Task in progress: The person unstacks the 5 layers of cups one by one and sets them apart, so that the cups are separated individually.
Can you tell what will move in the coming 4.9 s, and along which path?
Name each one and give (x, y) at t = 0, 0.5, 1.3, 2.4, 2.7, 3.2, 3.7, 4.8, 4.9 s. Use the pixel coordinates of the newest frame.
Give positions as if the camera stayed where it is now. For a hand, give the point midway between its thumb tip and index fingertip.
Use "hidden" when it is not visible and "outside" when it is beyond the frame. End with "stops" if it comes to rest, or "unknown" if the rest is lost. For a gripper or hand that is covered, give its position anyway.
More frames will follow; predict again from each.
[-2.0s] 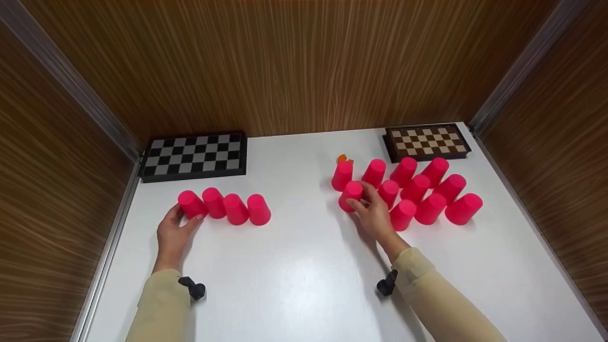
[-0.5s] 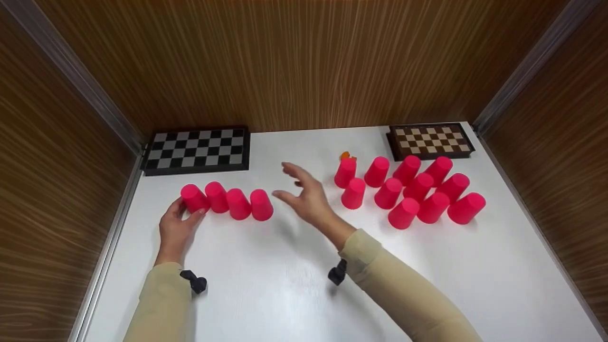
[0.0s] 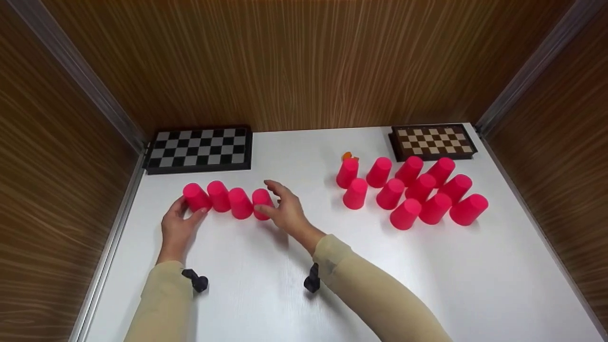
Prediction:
pink plastic cup: (262, 204) (262, 204) (312, 205) (362, 217) stops
right hand: (265, 191) (264, 196) (316, 196) (367, 208) (369, 209) (371, 208) (370, 192) (244, 187) (241, 188)

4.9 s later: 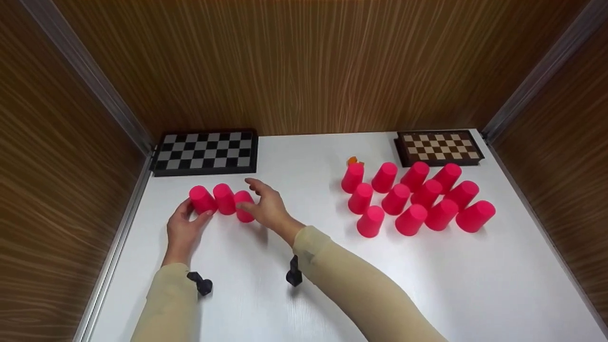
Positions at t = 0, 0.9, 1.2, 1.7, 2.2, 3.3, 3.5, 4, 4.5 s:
pink plastic cup: (244, 206) (265, 213) (290, 213) (315, 195) (323, 184) stops
right hand: (247, 191) (266, 203) (293, 203) (319, 184) (327, 173) (273, 171) (254, 178) (230, 187) (236, 193)

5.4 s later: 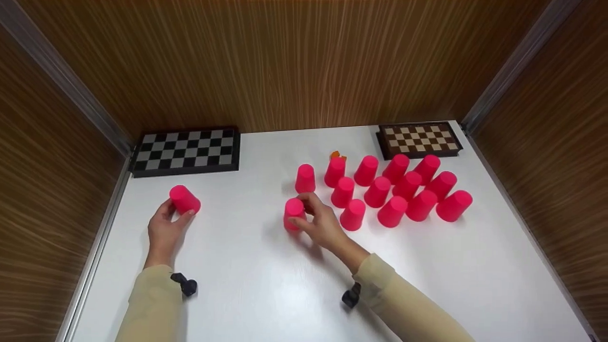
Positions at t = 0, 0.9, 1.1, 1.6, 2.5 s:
pink plastic cup: (295, 215) (311, 225) stops
pink plastic cup: (184, 199) (202, 198) (219, 195) (262, 194) (286, 200)
left hand: (189, 202) (207, 199) (223, 195) (265, 194) (289, 199)
right hand: (296, 207) (315, 218) stops

